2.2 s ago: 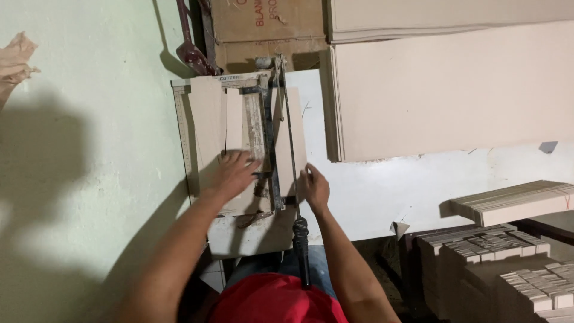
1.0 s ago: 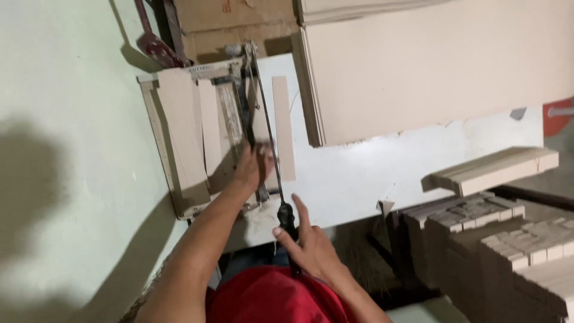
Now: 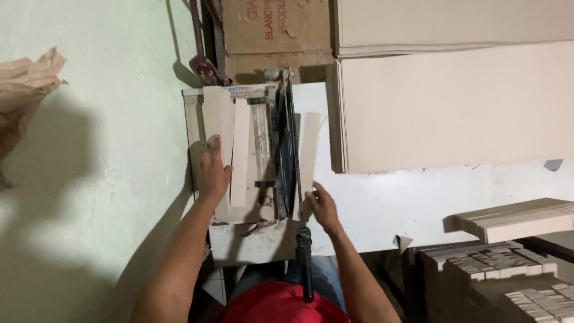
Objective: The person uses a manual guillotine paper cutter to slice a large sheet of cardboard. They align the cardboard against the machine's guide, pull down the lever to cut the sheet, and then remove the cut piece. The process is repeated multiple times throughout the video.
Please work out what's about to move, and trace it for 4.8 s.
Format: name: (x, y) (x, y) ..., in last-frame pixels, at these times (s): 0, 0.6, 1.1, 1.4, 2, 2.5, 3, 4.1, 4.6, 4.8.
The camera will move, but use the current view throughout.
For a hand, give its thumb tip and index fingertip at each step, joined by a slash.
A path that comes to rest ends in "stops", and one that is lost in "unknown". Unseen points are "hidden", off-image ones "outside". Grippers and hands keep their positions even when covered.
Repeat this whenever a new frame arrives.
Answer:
narrow beige cardboard piece: (308, 163) (288, 147) (288, 149) (289, 149) (251, 182) (214, 152) (217, 145) (216, 150) stops
large beige cardboard sheet: (466, 108) (466, 108) (466, 108) (466, 108) (466, 108) (466, 108) (466, 108) (505, 108) (524, 107) (530, 111)
left hand: (232, 166)/(217, 135) (284, 188)/(281, 155) (283, 188)/(284, 150) (285, 190)/(284, 151) (271, 208)/(274, 208) (205, 129)/(186, 118) (231, 169)/(204, 155) (362, 162)/(343, 157) (361, 157)/(357, 154) (363, 156)/(360, 153)
right hand: (307, 191)/(312, 181) (302, 179)/(299, 167) (296, 248)/(306, 220) (294, 250)/(310, 221) (343, 259)/(350, 242) (376, 277)/(381, 269) (367, 309)/(371, 301) (431, 161)/(430, 161) (431, 160)/(429, 163) (429, 162)/(429, 167)

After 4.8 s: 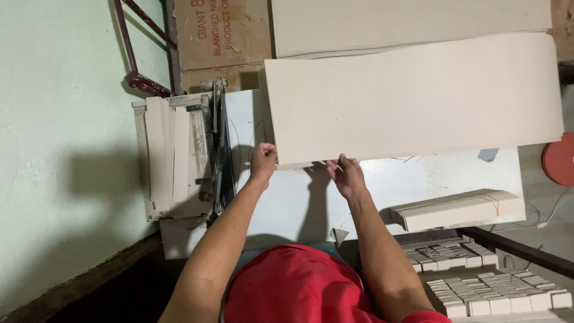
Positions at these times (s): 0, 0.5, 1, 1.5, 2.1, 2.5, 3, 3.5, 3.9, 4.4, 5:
guillotine cutter lever with black handle: (215, 186) (215, 186) (215, 186) (215, 186) (215, 186) (215, 186) (215, 186) (215, 186) (227, 186) (216, 190) (216, 190)
large beige cardboard sheet: (415, 102) (413, 104) (413, 105) (425, 98) (385, 142) (365, 159) (331, 139) (320, 140) (318, 135) stops
beige cardboard strip: hidden hidden hidden hidden hidden hidden hidden hidden (223, 147) (227, 164) (172, 145)
left hand: (274, 151)/(275, 149) (277, 159)/(278, 155) (282, 158)/(279, 153) (306, 138)/(303, 134) (156, 193)/(159, 189) (183, 211)/(186, 205) (210, 181)/(207, 156) (216, 185)/(211, 159) (217, 185)/(214, 150) (231, 205)/(233, 207) (186, 196)/(188, 197)
right hand: (342, 155)/(343, 160) (345, 154)/(348, 156) (347, 153)/(348, 154) (353, 152)/(343, 162) (328, 194)/(332, 202) (290, 207)/(296, 215) (270, 189)/(270, 197) (228, 208)/(240, 200) (220, 235)/(233, 212) (218, 177)/(228, 174) (221, 168)/(220, 171)

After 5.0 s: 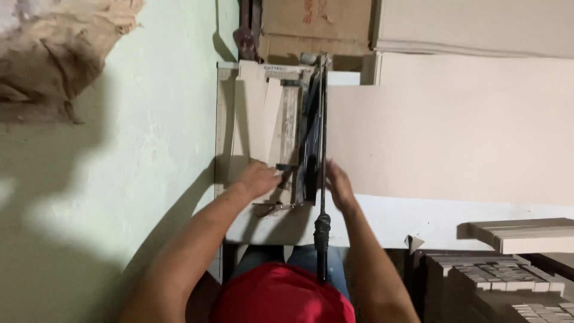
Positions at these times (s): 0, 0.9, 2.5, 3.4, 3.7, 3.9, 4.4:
large beige cardboard sheet: (456, 144) (467, 153) (478, 161) (463, 147) (455, 146) (456, 143) (460, 146)
beige cardboard strip: hidden hidden (315, 154) (236, 127) stops
left hand: (269, 182)/(271, 183) (271, 159)/(263, 128) (303, 167)/(309, 167) (308, 179)/(310, 146) (307, 181)/(308, 142) (299, 180)/(308, 139) (301, 170)/(314, 148)
right hand: (331, 160)/(319, 162) (364, 191)/(365, 198) (339, 223)/(339, 209) (351, 188)/(346, 196) (335, 195)/(334, 204) (299, 238)/(329, 206) (304, 236)/(327, 210)

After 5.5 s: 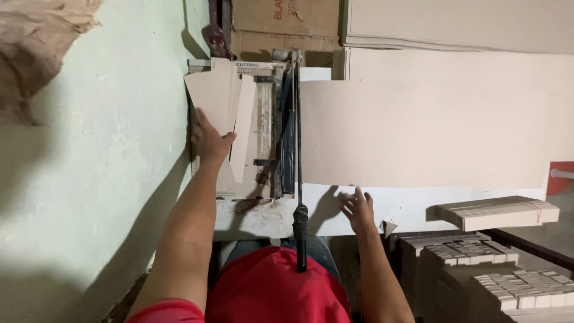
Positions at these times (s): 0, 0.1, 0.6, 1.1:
large beige cardboard sheet: (426, 134) (425, 134) (417, 144) (417, 137)
left hand: (233, 133)/(198, 110) (229, 134)/(208, 105) (270, 155)/(269, 125) (277, 172)/(285, 133)
right hand: (357, 186)/(366, 194) (360, 179)/(366, 189) (342, 186)/(345, 191) (319, 193)/(321, 191)

